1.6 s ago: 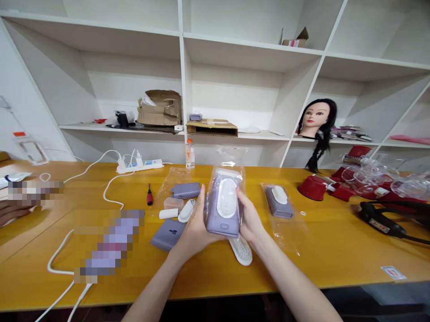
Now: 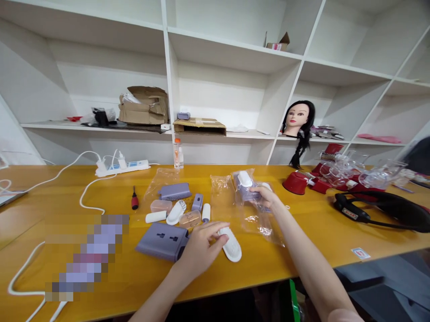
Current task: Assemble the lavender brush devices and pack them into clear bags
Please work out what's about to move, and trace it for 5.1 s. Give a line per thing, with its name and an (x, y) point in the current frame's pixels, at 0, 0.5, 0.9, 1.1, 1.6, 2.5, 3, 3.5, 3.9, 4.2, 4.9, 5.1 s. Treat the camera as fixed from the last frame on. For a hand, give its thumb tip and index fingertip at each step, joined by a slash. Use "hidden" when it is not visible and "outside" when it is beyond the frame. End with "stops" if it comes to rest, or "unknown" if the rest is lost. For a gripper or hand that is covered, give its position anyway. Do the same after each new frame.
bagged lavender brush device: (247, 187) (252, 194) stops
lavender body with keyhole slots: (163, 241) (163, 241) (163, 241) (163, 241) (165, 243) (150, 226) (167, 200) (171, 199) (187, 210) (184, 210) (187, 211) (188, 209)
lavender end cap: hidden hidden (200, 233) (200, 233) (196, 234) (201, 225) (234, 187) (243, 196) (216, 211) (214, 210) (215, 209) (217, 207)
left hand: (227, 235)/(232, 226) (225, 241)/(231, 233) (195, 236)/(202, 225) (168, 223)/(173, 213) (157, 262)/(174, 226) (159, 241)/(155, 208) (187, 215)/(180, 185) (180, 216)/(176, 187) (189, 230)/(192, 196) (190, 230)/(193, 196) (197, 226)/(196, 196) (197, 226)/(197, 196)
right hand: (250, 189)/(251, 187) (255, 197)/(255, 190) (259, 197)/(257, 191) (251, 195)/(249, 188) (197, 241)/(192, 218) (202, 234)/(206, 199) (238, 192)/(241, 171) (245, 206)/(247, 174) (222, 226)/(215, 189) (220, 226)/(217, 189) (207, 208)/(211, 193) (210, 206)/(214, 194)

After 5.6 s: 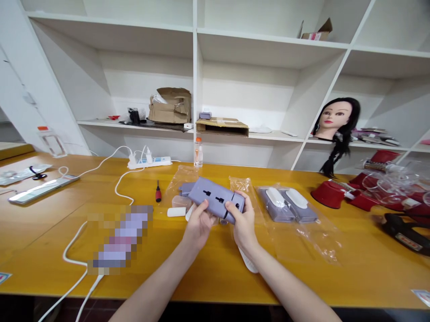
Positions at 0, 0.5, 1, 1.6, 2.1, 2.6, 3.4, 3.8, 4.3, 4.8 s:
lavender body with keyhole slots: (210, 197) (199, 197) (196, 196) (199, 196) (202, 199) (199, 199) (203, 201) (205, 204) (211, 208) (208, 206)
lavender end cap: (234, 207) (225, 208) (226, 209) (228, 209) (232, 211) (232, 210) (230, 212) (232, 213) (239, 215) (235, 212)
left hand: (209, 199)/(207, 189) (202, 198)/(203, 188) (200, 197)/(202, 188) (202, 199)/(197, 187) (206, 203)/(198, 190) (204, 203)/(201, 192) (207, 205)/(199, 191) (213, 209)/(204, 197) (218, 217)/(212, 201) (215, 211)/(211, 198)
right hand: (227, 202)/(235, 193) (224, 209)/(228, 193) (225, 210)/(230, 194) (227, 210)/(232, 195) (220, 214)/(231, 194) (219, 217)/(232, 195) (219, 219)/(230, 197) (216, 226)/(234, 196) (223, 217)/(238, 199) (226, 216)/(235, 196)

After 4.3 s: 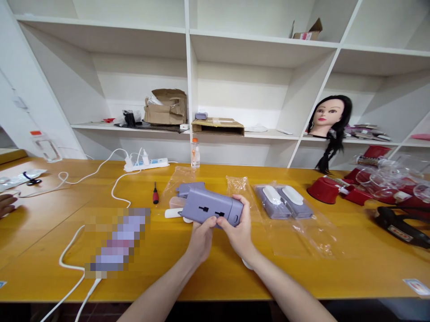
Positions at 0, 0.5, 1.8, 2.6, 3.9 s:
lavender body with keyhole slots: (207, 207) (205, 205) (189, 212) (198, 197) (202, 205)
lavender end cap: (235, 213) (230, 210) (215, 227) (224, 212) (212, 230)
left hand: (214, 215)/(208, 200) (211, 210)/(207, 197) (183, 214)/(192, 196) (198, 195)/(197, 186) (205, 197)/(201, 190)
right hand: (220, 215)/(233, 197) (222, 215)/(230, 195) (200, 244)/(218, 207) (229, 199)/(205, 213) (208, 240)/(204, 215)

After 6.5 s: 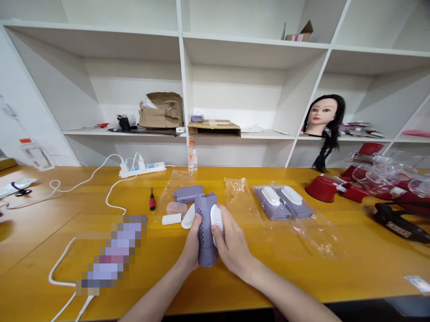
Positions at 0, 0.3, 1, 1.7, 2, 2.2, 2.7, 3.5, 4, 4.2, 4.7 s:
lavender body with keyhole slots: (206, 226) (209, 230) (176, 210) (183, 211) (189, 213) (197, 224) (199, 225) (203, 226) (210, 248) stops
lavender end cap: (208, 259) (212, 263) (186, 228) (191, 233) (194, 238) (195, 257) (197, 256) (199, 253) (194, 280) stops
white oval brush head: (217, 224) (217, 221) (178, 199) (186, 201) (190, 205) (195, 222) (199, 221) (204, 220) (211, 252) (212, 254) (211, 257)
small white roller: (220, 215) (220, 215) (220, 215) (220, 215) (220, 215) (220, 215) (220, 215) (225, 204) (233, 206) (237, 209) (237, 209)
left hand: (201, 214)/(214, 213) (201, 218)/(211, 213) (161, 202)/(177, 191) (165, 201)/(188, 193) (173, 200)/(190, 194) (183, 208)/(197, 201) unknown
right hand: (216, 225)/(217, 205) (219, 218)/(217, 202) (218, 207)/(219, 207) (209, 226)/(202, 222) (208, 225)/(203, 225) (216, 209)/(211, 199) (202, 238)/(200, 225) (227, 205)/(226, 201) (232, 209)/(227, 192) (233, 212)/(225, 196) (234, 212)/(225, 196)

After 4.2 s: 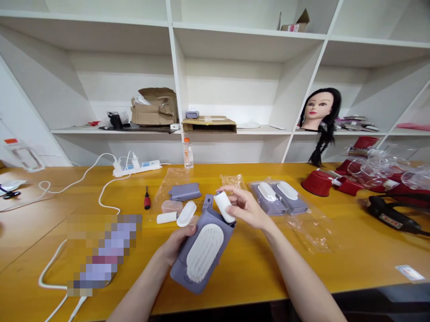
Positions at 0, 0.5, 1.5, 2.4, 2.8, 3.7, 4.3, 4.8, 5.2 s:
lavender body with keyhole slots: (204, 248) (204, 249) (205, 250) (202, 250) (202, 252) (197, 221) (224, 247) (167, 207) (169, 213)
lavender end cap: (186, 280) (185, 281) (182, 280) (181, 279) (181, 281) (194, 246) (211, 277) (167, 240) (165, 246)
white oval brush head: (205, 252) (205, 255) (205, 258) (203, 258) (203, 260) (198, 214) (228, 243) (159, 206) (162, 210)
small white roller: (225, 207) (226, 207) (218, 220) (217, 221) (213, 223) (201, 193) (239, 219) (161, 174) (159, 181)
clear plastic cover: (198, 227) (198, 227) (198, 227) (198, 227) (198, 227) (198, 227) (198, 227) (198, 227) (191, 221)
clear plastic bag: (232, 182) (232, 182) (232, 182) (232, 182) (232, 182) (232, 182) (235, 196) (226, 197) (226, 197)
left hand: (196, 227)/(215, 227) (196, 229)/(217, 230) (198, 231)/(214, 226) (197, 232)/(211, 225) (196, 232)/(213, 223) (188, 204)/(208, 204) (220, 230)/(234, 236) (155, 202)/(174, 187) (159, 202)/(181, 194)
right hand: (226, 209)/(219, 193) (228, 209)/(219, 193) (226, 223)/(212, 207) (219, 216)/(205, 207) (217, 220)/(204, 211) (254, 224)/(244, 213) (246, 203)/(246, 208) (240, 223)/(240, 219) (203, 224)/(199, 211)

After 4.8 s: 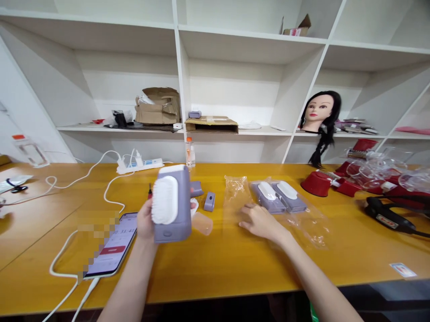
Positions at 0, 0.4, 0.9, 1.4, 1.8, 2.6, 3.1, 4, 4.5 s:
lavender body with keyhole slots: (172, 202) (174, 208) (197, 230) (204, 229) (218, 245) (219, 247) (219, 243) (219, 234) (219, 224)
lavender end cap: (172, 233) (171, 239) (183, 258) (193, 254) (199, 270) (202, 269) (205, 266) (210, 261) (212, 248)
white oval brush head: (165, 200) (168, 205) (200, 231) (207, 224) (221, 241) (225, 246) (224, 240) (223, 230) (219, 220)
small white roller: (171, 169) (177, 175) (212, 196) (216, 196) (238, 216) (240, 221) (237, 214) (233, 202) (227, 194)
clear plastic cover: (202, 224) (196, 216) (206, 196) (215, 195) (239, 215) (241, 221) (239, 214) (234, 201) (228, 193)
clear plastic bag: (237, 197) (237, 197) (237, 197) (237, 197) (237, 193) (242, 190) (242, 183) (236, 178) (238, 186)
left hand: (161, 196)/(179, 184) (165, 197)/(185, 190) (195, 216)/(206, 206) (203, 211)/(213, 206) (211, 232)/(225, 219) (216, 236)/(225, 226) unknown
right hand: (241, 220)/(241, 216) (205, 220)/(202, 207) (216, 203)/(208, 188) (226, 197)/(217, 186) (248, 215)/(247, 220) (244, 210)/(244, 217) (238, 216)/(238, 219) (238, 190)/(230, 193) (228, 204)/(224, 202)

